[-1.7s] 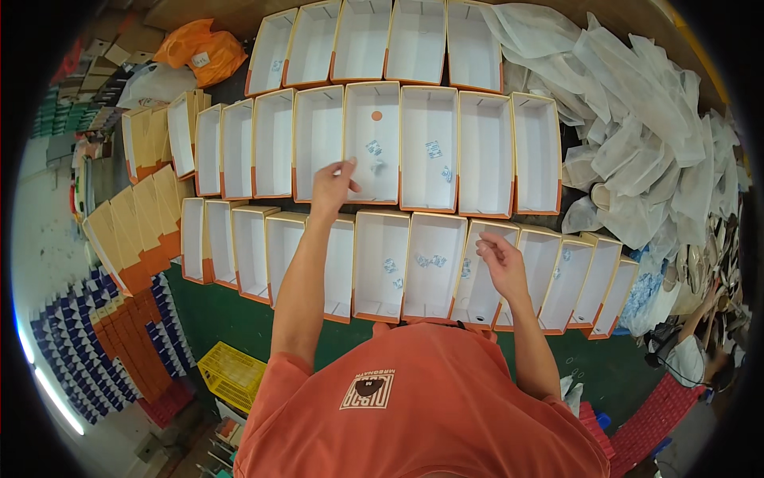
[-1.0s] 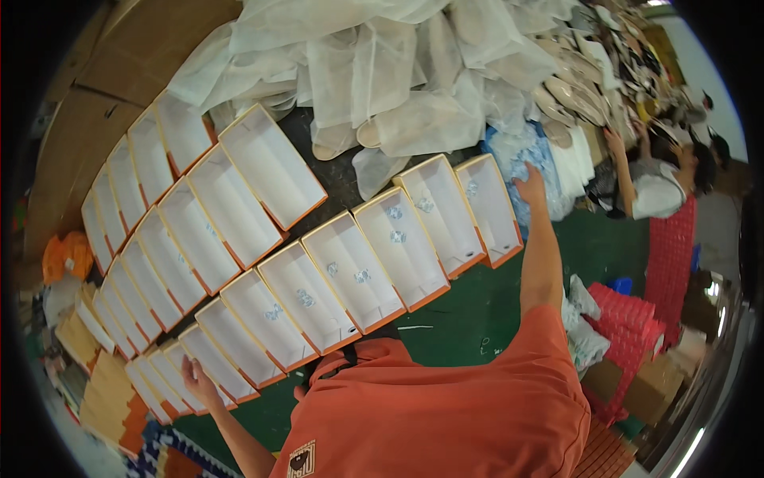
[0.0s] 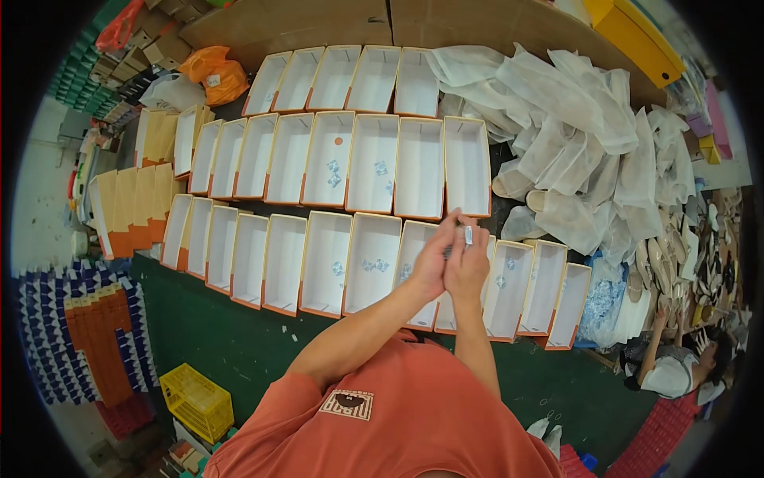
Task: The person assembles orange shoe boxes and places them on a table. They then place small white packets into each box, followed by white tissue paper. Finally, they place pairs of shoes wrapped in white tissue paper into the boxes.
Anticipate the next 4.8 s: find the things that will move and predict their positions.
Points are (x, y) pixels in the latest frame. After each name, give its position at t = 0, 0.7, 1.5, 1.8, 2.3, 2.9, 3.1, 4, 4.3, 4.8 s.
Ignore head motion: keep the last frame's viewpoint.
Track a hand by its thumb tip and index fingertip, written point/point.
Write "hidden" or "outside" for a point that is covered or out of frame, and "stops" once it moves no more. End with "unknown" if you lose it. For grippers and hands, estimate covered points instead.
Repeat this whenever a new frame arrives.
bunch of small white packets: (463, 238) (405, 174) (375, 178) (356, 153) (360, 103) (314, 95) (292, 92) (250, 170) (251, 169) hidden
left hand: (458, 229)/(466, 216) (411, 175)/(409, 169) (382, 173)/(382, 177) (364, 144)/(363, 149) (359, 90)/(362, 95) (318, 82)/(318, 87) (293, 82)/(294, 86) (249, 164)/(250, 167) (249, 169)/(250, 163) (273, 232)/(268, 223)
right hand: (459, 233)/(465, 224) (487, 174)/(480, 175) (448, 144)/(439, 151) (447, 84)/(444, 89) (453, 191)/(447, 190) (459, 202)/(454, 200) (457, 202)/(453, 200) (443, 211)/(441, 209) (451, 236)/(452, 232) (593, 306)/(595, 303)

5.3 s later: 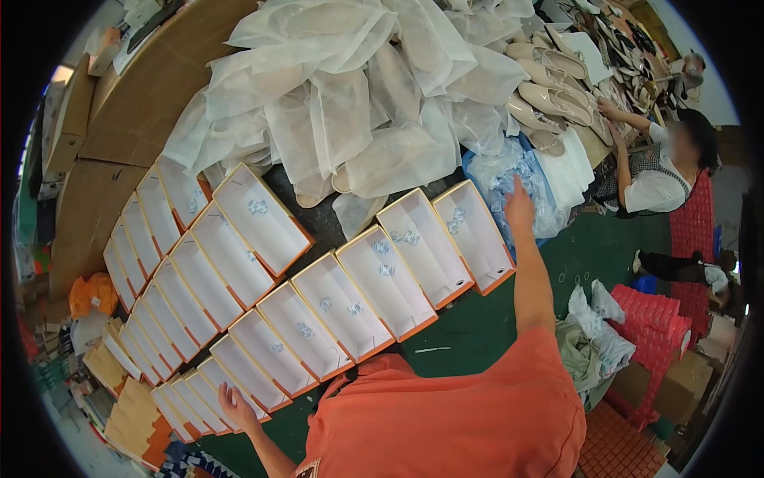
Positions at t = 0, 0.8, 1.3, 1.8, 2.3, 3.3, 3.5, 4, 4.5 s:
bunch of small white packets: hidden (259, 364) (203, 415) (200, 413) (212, 412) (197, 422) (191, 422) (155, 378) (148, 367)
bunch of small white packets: hidden hidden hidden (205, 390) (228, 380) (232, 371) (206, 383) (145, 347) (143, 345)
left hand: (233, 390)/(224, 385) (231, 377)/(225, 348) (192, 416)/(190, 402) (194, 412)/(193, 402) (207, 409)/(208, 405) (190, 419)/(192, 414) (182, 417)/(184, 413) (148, 379)/(148, 372) (141, 367)/(142, 360)
right hand: (505, 200)/(510, 178) (254, 373)/(247, 366) (186, 408)/(183, 405) (198, 389)/(202, 385) (222, 384)/(229, 379) (227, 374)/(236, 371) (197, 377)/(201, 375) (141, 349)/(140, 340) (141, 349)/(142, 343)

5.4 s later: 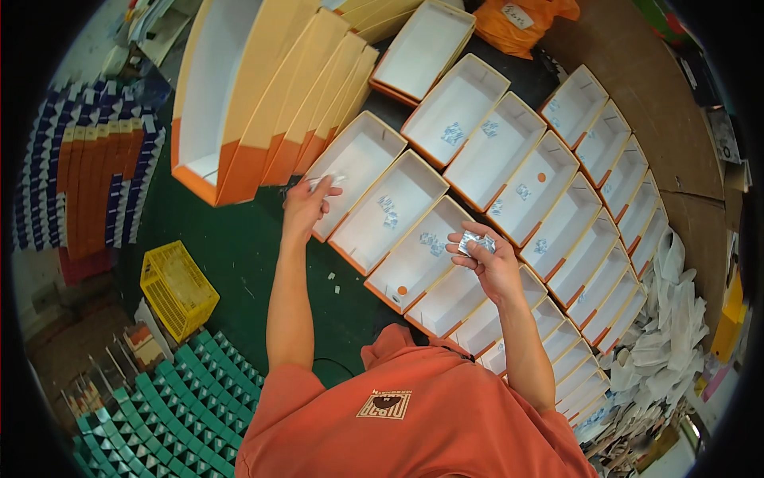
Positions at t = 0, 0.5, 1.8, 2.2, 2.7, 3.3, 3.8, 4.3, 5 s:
bunch of small white packets: (320, 183) (346, 177) hidden hidden hidden hidden hidden hidden hidden
bunch of small white packets: (476, 244) (476, 297) (580, 421) hidden hidden hidden hidden hidden hidden
shoe wrapped in white tissue: hidden hidden (620, 360) (620, 360) (620, 362) (611, 396) (596, 385) (586, 393) (586, 393)
shoe wrapped in white tissue: hidden hidden hidden (628, 392) (629, 376) (619, 396) (596, 391) (591, 400) (591, 400)
shoe wrapped in white tissue: hidden hidden hidden hidden hidden (652, 393) (652, 393) (655, 381) (605, 424)
shoe wrapped in white tissue: hidden hidden hidden hidden hidden hidden (634, 398) (641, 390) (605, 417)
left hand: (325, 185)/(329, 178) (342, 203)/(339, 194) (546, 372)/(548, 356) (602, 377)/(607, 370) (613, 358)/(617, 353) (611, 404)/(608, 398) (574, 418)/(586, 402) (625, 355)/(636, 340) (585, 392)/(582, 383)
right hand: (473, 240)/(467, 225) (472, 293)/(467, 282) (589, 420)/(588, 416) (600, 424)/(599, 423) (640, 380)/(643, 377) (604, 417)/(606, 407) (594, 405)/(596, 398) (627, 383)/(629, 380) (591, 411)/(595, 402)

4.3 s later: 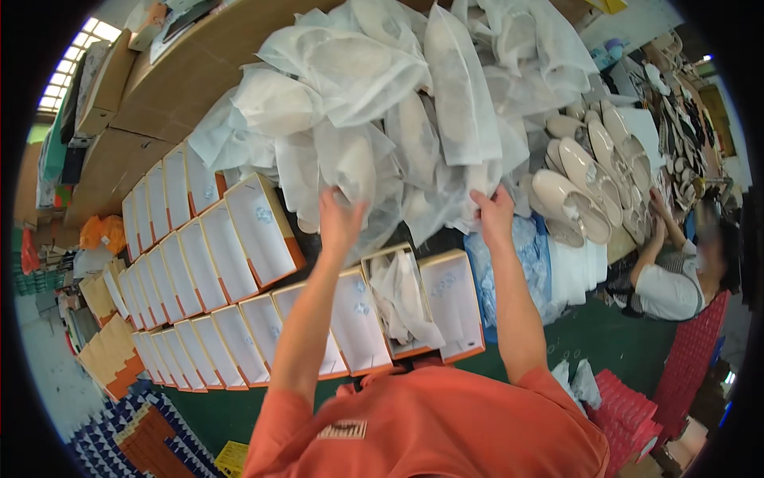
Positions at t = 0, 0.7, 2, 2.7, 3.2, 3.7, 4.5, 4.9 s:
shoe wrapped in white tissue: (356, 179) (329, 345) (338, 313) stops
shoe wrapped in white tissue: (489, 173) (390, 324) (354, 308) stops
shoe wrapped in white tissue: hidden hidden (398, 294) (446, 300) stops
shoe wrapped in white tissue: hidden hidden (492, 303) (463, 298) stops
shoe wrapped in white tissue: (414, 137) (414, 137) (414, 137) (433, 141) (377, 249) (300, 324) stops
shoe wrapped in white tissue: hidden hidden (444, 208) (461, 195) (453, 260) (318, 319) stops
shoe wrapped in white tissue: hidden hidden hidden hidden hidden (312, 166) (331, 187) (276, 352)
shoe wrapped in white tissue: hidden hidden hidden hidden hidden (470, 187) (481, 207) (355, 305)
left hand: (366, 207)/(334, 185) (316, 329)/(325, 317) (371, 285)/(378, 274) (429, 192)/(407, 175) (355, 261)/(368, 251) (335, 349)/(316, 329) (333, 200)/(334, 190) (254, 359)/(270, 341)
right hand: (476, 196)/(481, 184) (409, 320)/(410, 299) (488, 305)/(491, 284) (441, 187)/(456, 187) (450, 270)/(446, 253) (308, 353)/(307, 333) (473, 224)/(485, 208) (365, 319)/(357, 302)

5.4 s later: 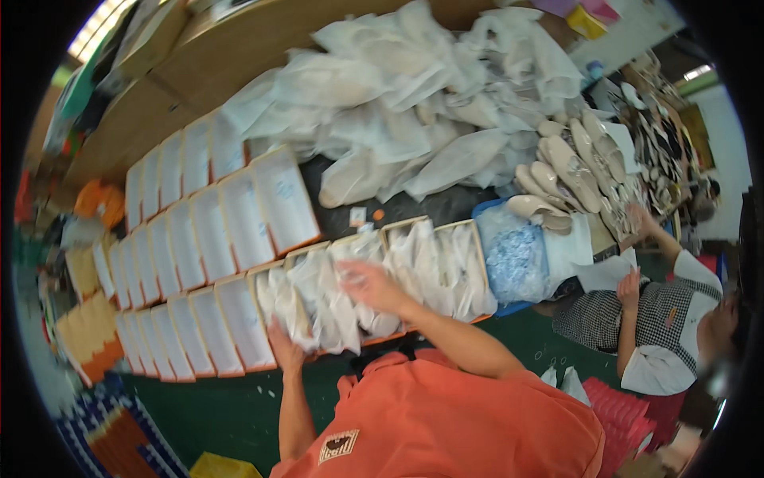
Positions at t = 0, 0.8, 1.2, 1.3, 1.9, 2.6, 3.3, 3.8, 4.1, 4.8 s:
shoe wrapped in white tissue: (362, 177) (365, 202) (333, 275) (320, 316) (277, 178) (277, 186) (277, 193) stops
shoe wrapped in white tissue: (460, 163) (470, 170) (428, 251) (364, 250) (291, 178) (292, 186) stops
shoe wrapped in white tissue: hidden hidden hidden hidden hidden (257, 213) (244, 207) (240, 214) stops
shoe wrapped in white tissue: hidden hidden hidden hidden hidden (437, 214) (256, 212) stops
shoe wrapped in white tissue: hidden hidden hidden hidden hidden hidden (399, 124) (398, 131) (320, 270) (237, 306)
shoe wrapped in white tissue: hidden hidden hidden hidden hidden hidden (530, 50) (541, 71) (414, 195) (252, 303)
left hand: (295, 331)/(273, 316) (365, 190)/(353, 179) (315, 294)/(338, 287) (298, 314)/(318, 304) (303, 199)/(288, 188) (237, 210)/(235, 199) (271, 226)/(254, 214) (386, 139)/(374, 131) (311, 280)/(320, 262) (258, 334)/(242, 322)
right hand: (348, 282)/(344, 263) (474, 187)/(479, 179) (437, 261)/(434, 243) (376, 253)/(371, 241) (495, 84)/(511, 80) (436, 236)/(420, 228) (386, 184)/(389, 171) (521, 97)/(542, 93) (448, 220)/(437, 203) (293, 333)/(279, 312)

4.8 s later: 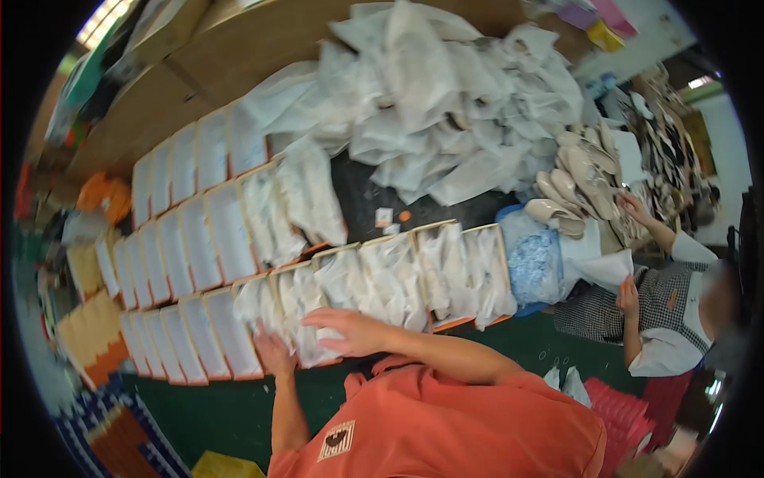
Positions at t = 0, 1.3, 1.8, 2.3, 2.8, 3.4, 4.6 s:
shoe wrapped in white tissue: hidden (314, 334) (300, 318) (286, 309) (221, 245) (224, 219) (224, 219)
shoe wrapped in white tissue: hidden hidden hidden (477, 186) (239, 252) (233, 228) (233, 228)
shoe wrapped in white tissue: hidden (404, 173) (404, 173) (404, 173) (404, 173) (404, 173) (187, 283)
left hand: (275, 338)/(258, 326) (300, 347)/(311, 334) (275, 312)/(292, 304) (263, 304)/(287, 296) (224, 252)/(215, 240) (375, 201)/(364, 188) (190, 272)/(191, 266)
right hand: (324, 338)/(309, 317) (491, 149)/(487, 155) (524, 111)/(518, 114) (463, 232)/(451, 218) (234, 248)/(243, 229) (539, 131)/(537, 140) (222, 262)/(224, 243)

